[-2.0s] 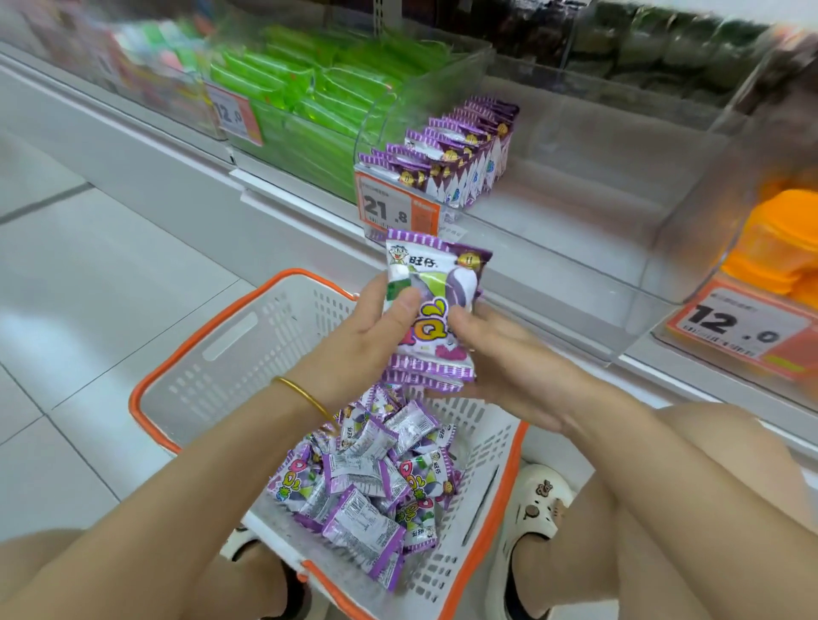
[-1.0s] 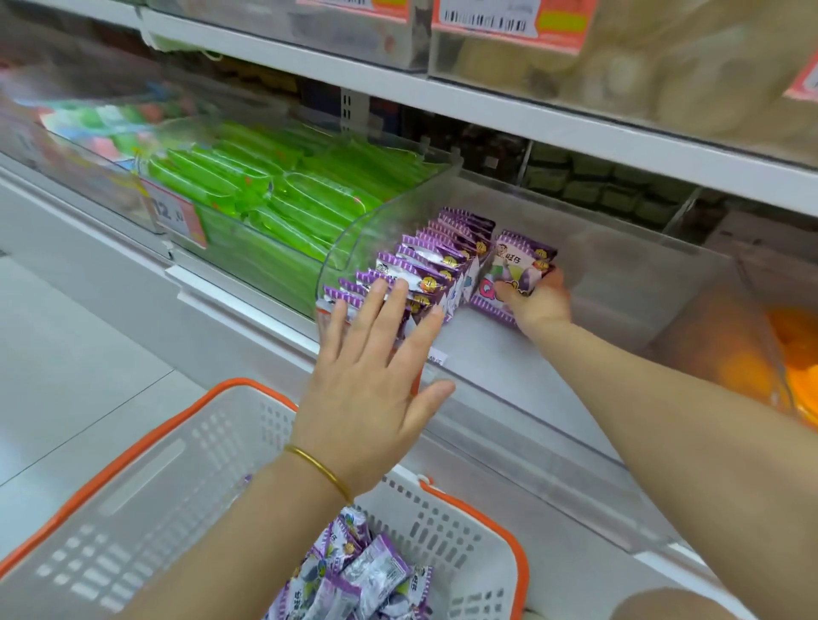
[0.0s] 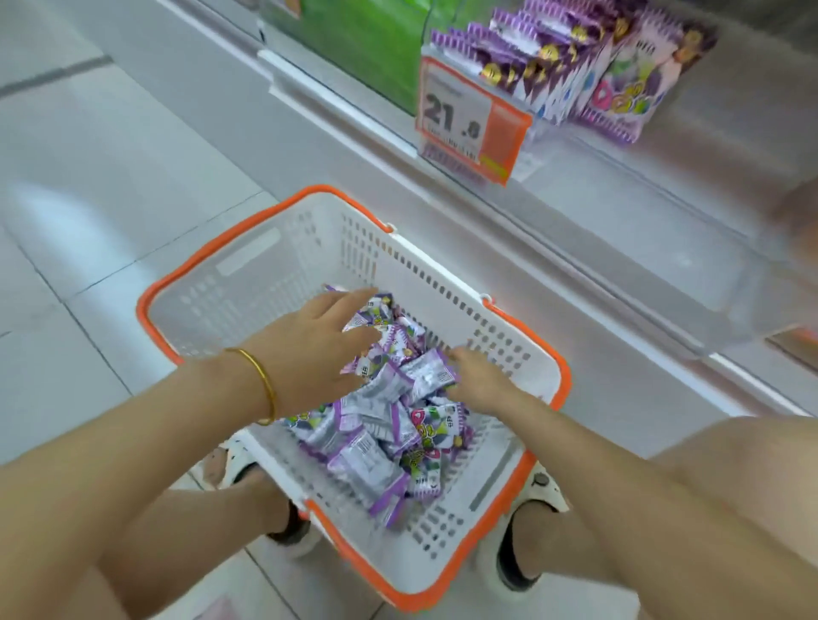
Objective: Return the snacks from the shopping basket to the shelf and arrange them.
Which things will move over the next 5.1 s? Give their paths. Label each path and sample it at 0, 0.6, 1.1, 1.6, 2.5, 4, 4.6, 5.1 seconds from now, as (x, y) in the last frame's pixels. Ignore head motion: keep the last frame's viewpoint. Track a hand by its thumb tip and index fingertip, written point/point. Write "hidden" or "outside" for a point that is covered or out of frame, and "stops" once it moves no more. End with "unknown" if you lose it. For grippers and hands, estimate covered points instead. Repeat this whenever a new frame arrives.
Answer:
stack of purple QQ candy packets: (441, 415) (439, 410) (463, 381) (448, 351) (352, 323) (415, 289) (454, 336) (511, 242)
left hand: (354, 376)/(349, 351) (325, 376)/(333, 341) (421, 352)/(415, 300) (419, 329)/(398, 313) (363, 311)/(343, 311) (366, 246)/(364, 261) (430, 265)/(450, 292) (501, 160)/(516, 158)
right hand: (451, 390)/(449, 352) (436, 405)/(454, 397) (460, 375)/(466, 350) (452, 319)/(471, 293) (411, 430)/(421, 432) (458, 316)/(476, 299) (439, 276)/(452, 266) (479, 270)/(471, 218)

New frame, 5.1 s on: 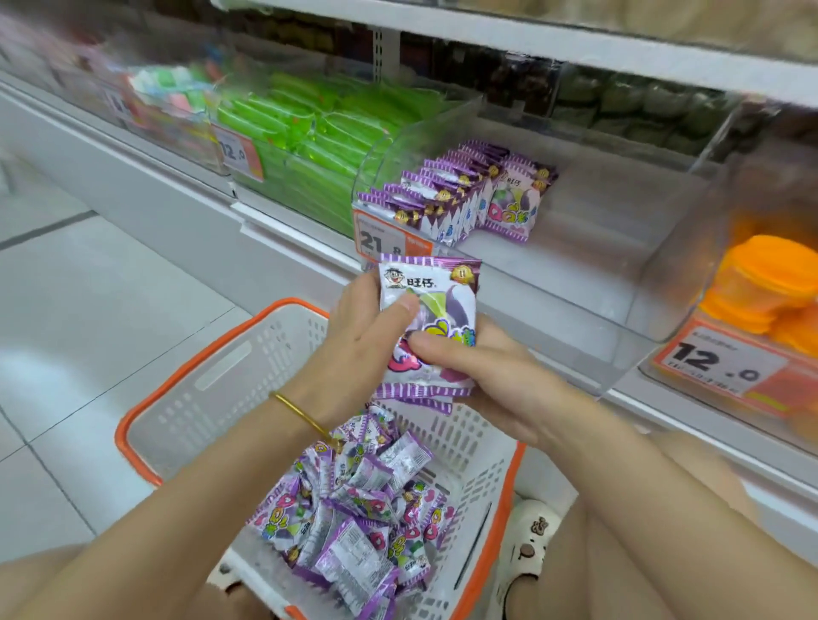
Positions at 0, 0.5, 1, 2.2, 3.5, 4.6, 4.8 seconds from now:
stack of purple QQ candy packets: (427, 329) (523, 196) (505, 213) hidden (508, 204) stops
stack of purple QQ candy packets: hidden hidden hidden (398, 453) (454, 399) (401, 362) (382, 352)
left hand: (412, 274)/(422, 271) (439, 260)/(432, 222) (441, 255)/(433, 219) (314, 456)/(326, 411) (373, 399)/(387, 373) (421, 357)/(385, 349) (367, 336)/(358, 331)
right hand: (402, 352)/(398, 315) (495, 197)/(535, 199) (483, 216)/(536, 219) (393, 443)/(412, 428) (453, 383)/(462, 372) (436, 360)/(432, 382) (428, 368)/(410, 376)

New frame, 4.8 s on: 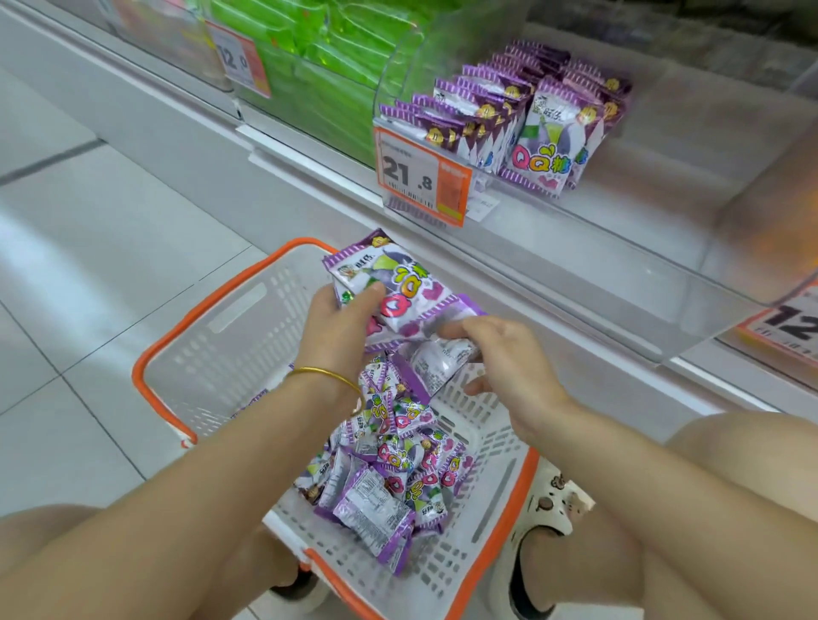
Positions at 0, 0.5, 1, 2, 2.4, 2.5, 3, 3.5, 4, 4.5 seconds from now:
stack of purple QQ candy packets: (403, 304) (412, 331) (441, 351) (473, 297) (571, 124) (544, 143) (536, 159) stops
left hand: (387, 287)/(376, 280) (390, 322)/(388, 304) (411, 331)/(426, 321) (453, 248)/(459, 267) (487, 198)/(471, 133) (488, 208)/(472, 145) (492, 204)/(476, 141) (448, 219)/(443, 170) (345, 404)/(357, 368) (319, 401)/(317, 380)
right hand: (455, 325)/(434, 333) (447, 342)/(450, 331) (440, 309)/(469, 301) (455, 306)/(423, 285) (532, 118)/(564, 114) (510, 136)/(568, 128) (513, 158)/(563, 162) (586, 118)/(606, 70) (424, 419)/(451, 403) (398, 419)/(423, 428)

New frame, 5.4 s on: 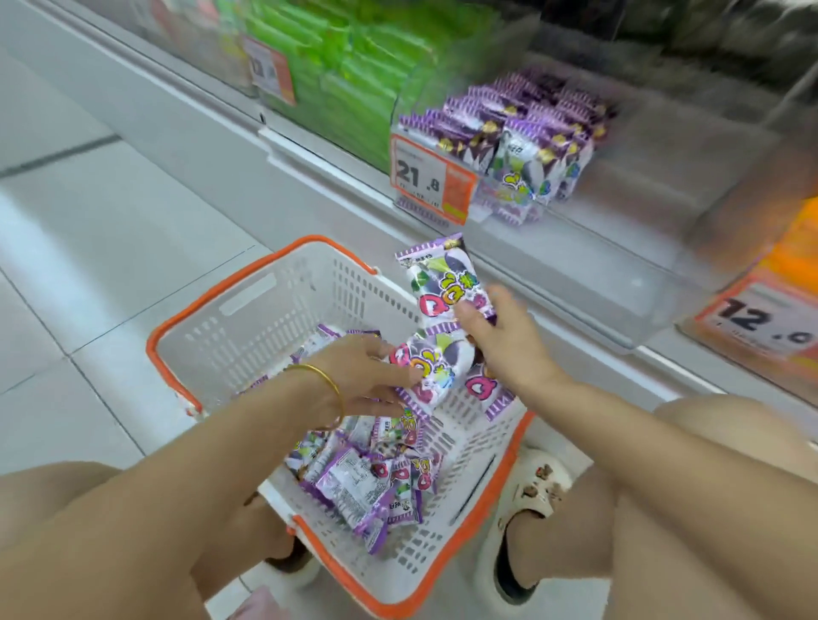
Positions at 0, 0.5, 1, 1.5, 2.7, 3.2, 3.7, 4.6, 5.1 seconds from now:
stack of purple QQ candy packets: (447, 320) (427, 291) (442, 287) (435, 305) (400, 284) (431, 281) (493, 196) (523, 168) (505, 193)
left hand: (418, 376)/(404, 362) (366, 259)/(365, 262) (354, 234)/(352, 235) (366, 263)/(354, 239) (395, 245)/(368, 247) (401, 264)/(385, 259) (469, 121)/(477, 145) (489, 195)/(477, 137) (445, 214)/(436, 172)
right hand: (457, 301)/(465, 305) (444, 285)/(443, 280) (460, 281)/(470, 284) (466, 301)/(482, 304) (413, 301)/(414, 291) (450, 261)/(444, 251) (478, 193)/(466, 161) (491, 179)/(530, 180) (521, 141)/(557, 138)

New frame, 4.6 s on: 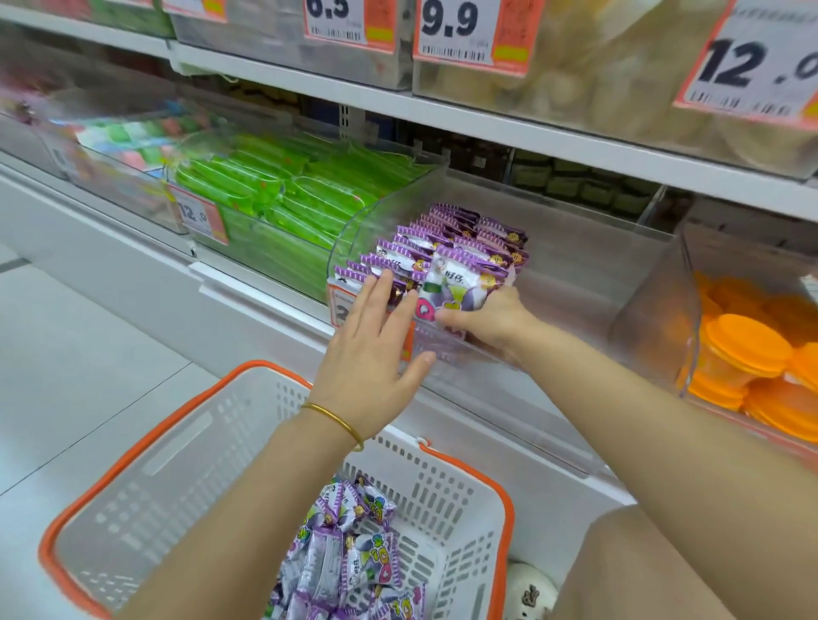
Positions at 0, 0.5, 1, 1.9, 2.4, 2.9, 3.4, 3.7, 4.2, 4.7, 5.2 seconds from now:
stack of purple QQ candy packets: (458, 289) (445, 324) stops
stack of purple QQ candy packets: hidden hidden (378, 571) (380, 589) (416, 526) (388, 451) (388, 463) (397, 446) (415, 441) (417, 460) (392, 500)
left hand: (432, 349)/(412, 284) (392, 371)/(378, 322) (293, 545)/(297, 489) (326, 535)/(319, 478) (416, 529)/(414, 504) (339, 473)/(329, 479) (376, 456)/(348, 442) (330, 504)/(321, 437) (318, 491)/(330, 455) (299, 439)/(276, 462) (344, 458)/(342, 485)
right hand: (430, 314)/(466, 308) (454, 301)/(485, 294) (386, 594)/(411, 550) (383, 595)/(384, 542) (416, 463)/(432, 456) (422, 441)/(411, 395) (389, 453)/(392, 433) (413, 434)/(425, 407) (418, 437)/(438, 413) (421, 453)/(428, 421) (402, 479)/(396, 436)

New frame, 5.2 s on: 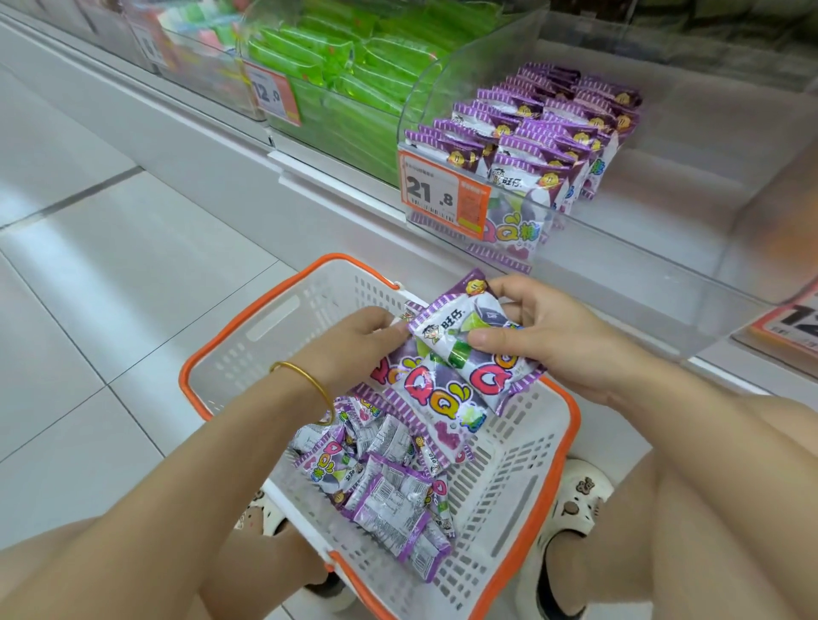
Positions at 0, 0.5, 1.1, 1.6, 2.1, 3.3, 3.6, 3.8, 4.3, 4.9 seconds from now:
stack of purple QQ candy packets: (524, 203) (524, 203) (524, 203) (524, 203) (514, 193) (565, 131) (567, 148) (563, 146) (551, 147) (556, 146)
stack of purple QQ candy packets: (454, 362) (460, 346) (459, 305) (613, 137) (608, 137) (534, 181) (539, 202) (536, 191) (521, 204) (523, 203)
left hand: (409, 323)/(407, 345) (478, 371)/(456, 348) (458, 284)/(446, 275) (554, 88)/(540, 127) (520, 163)/(527, 156) (571, 95)/(572, 118) (559, 142)/(579, 123) (531, 147)/(563, 129) (525, 153)/(543, 143) (517, 159)/(538, 146)
right hand: (465, 340)/(461, 300) (463, 323)/(466, 289) (453, 287)/(457, 273) (588, 139)/(604, 115) (608, 135)/(594, 122) (528, 179)/(539, 168) (531, 192)/(554, 178) (509, 179)/(531, 188) (543, 175)/(554, 192) (528, 182)/(526, 207)

